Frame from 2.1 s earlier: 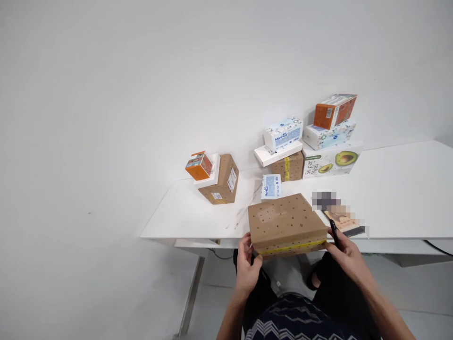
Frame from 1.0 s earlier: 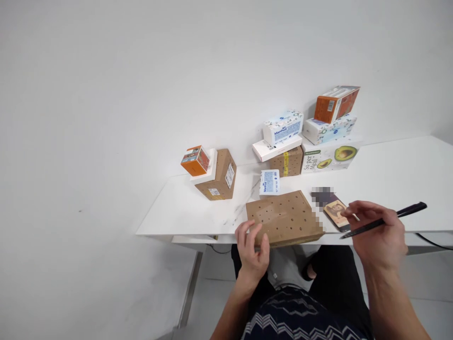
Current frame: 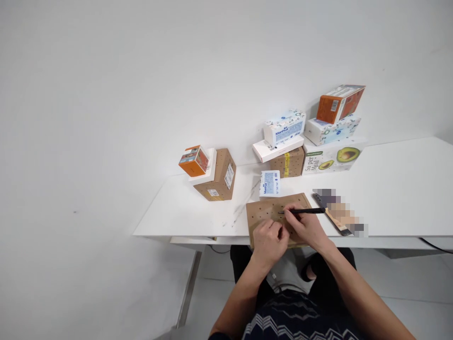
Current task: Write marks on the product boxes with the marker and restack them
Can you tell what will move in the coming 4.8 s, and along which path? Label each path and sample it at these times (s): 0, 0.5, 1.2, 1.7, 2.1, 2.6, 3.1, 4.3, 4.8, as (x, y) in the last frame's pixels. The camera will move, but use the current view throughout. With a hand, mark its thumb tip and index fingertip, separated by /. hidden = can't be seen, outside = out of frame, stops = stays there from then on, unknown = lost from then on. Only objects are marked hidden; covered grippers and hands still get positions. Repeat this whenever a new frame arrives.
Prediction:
black marker pen: (303, 211) (298, 211) (298, 209) (310, 212) (317, 213) hidden hidden hidden hidden
smartphone with picture on its back: (338, 212) (338, 212) (338, 212) (338, 212) (338, 212) (336, 210) (353, 219) (290, 245) (290, 246)

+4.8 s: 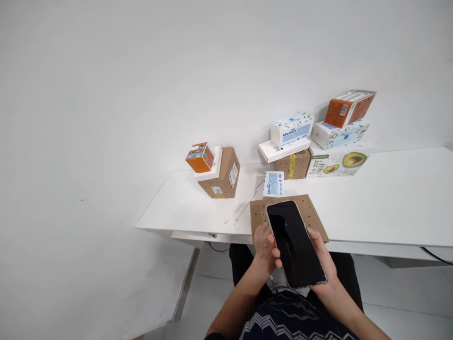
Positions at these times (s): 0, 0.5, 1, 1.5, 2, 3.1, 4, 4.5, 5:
brown dotted cardboard box with yellow tape: (287, 220) (287, 220) (287, 220) (287, 220) (287, 220) (247, 233) (249, 208) (249, 191) (249, 172)
smartphone with picture on its back: (296, 244) (297, 244) (342, 228) (356, 214) (351, 216) (356, 220) stops
white and blue tissue pack: (273, 185) (273, 185) (273, 185) (273, 185) (273, 185) (273, 185) (307, 195) (281, 199) (284, 210)
left hand: (276, 228)/(285, 240) (276, 229)/(280, 234) (286, 230)/(286, 225) (285, 228)/(286, 225) (286, 228)/(287, 225) (214, 251)/(222, 241) (239, 224)/(234, 222) (258, 211)/(259, 216) (261, 197)/(260, 194)
right hand: (300, 230)/(282, 234) (301, 226)/(279, 228) (354, 216)/(318, 206) (345, 218)/(359, 208) (337, 216)/(348, 209) (286, 213)/(285, 200) (319, 205)/(319, 196) (290, 206)/(290, 196) (284, 227)/(287, 212)

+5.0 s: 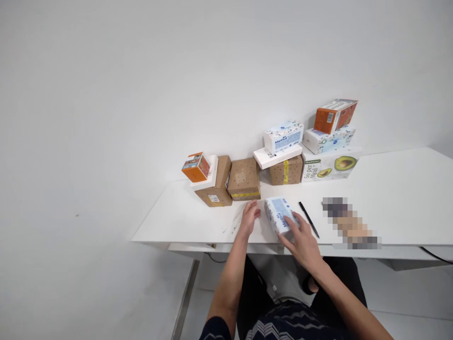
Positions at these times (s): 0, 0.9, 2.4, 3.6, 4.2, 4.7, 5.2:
white and blue tissue pack: (280, 216) (274, 224) (274, 217) (273, 215) (276, 223) (276, 224) (268, 216)
left hand: (258, 204)/(258, 201) (255, 231)/(259, 220) (272, 243)/(264, 227) (272, 239)/(262, 222) (274, 240)/(263, 218) (256, 228)/(250, 218) (264, 224)/(247, 212)
right hand: (281, 234)/(284, 218) (303, 233)/(287, 227) (284, 239)/(284, 228) (285, 237)/(283, 223) (287, 239)/(286, 221) (277, 245)/(272, 228) (311, 222)/(315, 224)

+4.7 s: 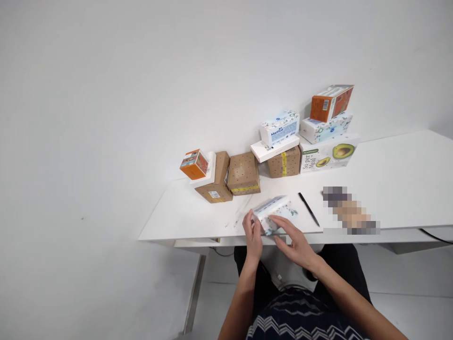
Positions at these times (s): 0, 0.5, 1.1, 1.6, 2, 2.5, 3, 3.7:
black marker pen: (309, 210) (308, 206) (322, 201) (293, 199) (288, 201) (288, 201) (309, 192) (308, 208)
white and blue tissue pack: (275, 214) (267, 208) (277, 217) (274, 216) (273, 215) (272, 215) (278, 213) (279, 213)
left hand: (255, 220)/(250, 211) (264, 216)/(246, 205) (273, 227)/(265, 212) (282, 224)/(280, 211) stops
right hand: (276, 235)/(270, 219) (310, 211)/(314, 213) (312, 200)/(313, 201) (278, 201)/(279, 205) (276, 202)/(277, 205) (276, 202)/(277, 206) (304, 200)/(305, 203) (331, 205)/(343, 199)

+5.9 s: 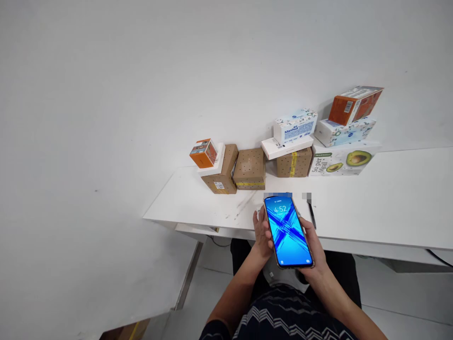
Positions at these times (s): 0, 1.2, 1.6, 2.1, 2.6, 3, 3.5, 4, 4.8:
smartphone with picture on its back: (289, 231) (346, 218) stops
white and blue tissue pack: hidden (242, 188) (238, 166) (241, 154) stops
flat white power bank box: (287, 146) (287, 146) (287, 146) (287, 146) (287, 146) (286, 148) (269, 178) (264, 206) (270, 213)
white and blue tissue pack: (295, 127) (295, 127) (295, 127) (295, 127) (295, 127) (295, 127) (294, 135) stops
left hand: (284, 222)/(281, 210) (237, 197)/(234, 195) (238, 177)/(232, 174) (244, 170)/(231, 165) (256, 163)/(254, 162) (272, 152)/(270, 153) (253, 193)/(250, 187) (247, 223)/(242, 211) (255, 222)/(246, 209)
right hand: (294, 218)/(274, 217) (317, 215)/(316, 214) (318, 216)/(316, 216) (317, 217)/(315, 217) (317, 217)/(315, 218) (305, 171)/(309, 158) (286, 144)/(293, 129) (298, 192)/(293, 188) (296, 210)/(292, 204)

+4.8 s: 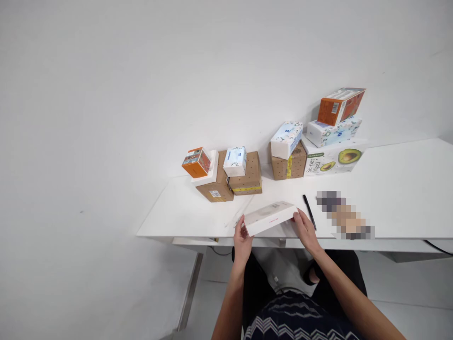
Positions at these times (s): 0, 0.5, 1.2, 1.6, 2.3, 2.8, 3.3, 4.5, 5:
black marker pen: (309, 212) (309, 212) (309, 212) (309, 212) (309, 207) (311, 206) (311, 207) (321, 221) (315, 227)
flat white power bank box: (270, 218) (270, 220) (264, 214) (264, 213) (267, 218) (273, 214) (272, 214) (284, 214) (278, 215)
left hand: (255, 229)/(244, 216) (255, 233)/(247, 218) (260, 223)/(252, 211) (259, 224)/(252, 212) (256, 236)/(264, 229) (257, 241)/(265, 240) (256, 242)/(264, 241) (262, 248)/(274, 240) (259, 226)/(253, 215)
right hand: (295, 213)/(290, 206) (297, 213)/(291, 210) (288, 219)/(283, 218) (297, 211)/(296, 208) (312, 213)/(313, 218) (313, 213)/(316, 218) (313, 213)/(316, 218) (298, 214)/(292, 202) (294, 221)/(288, 206)

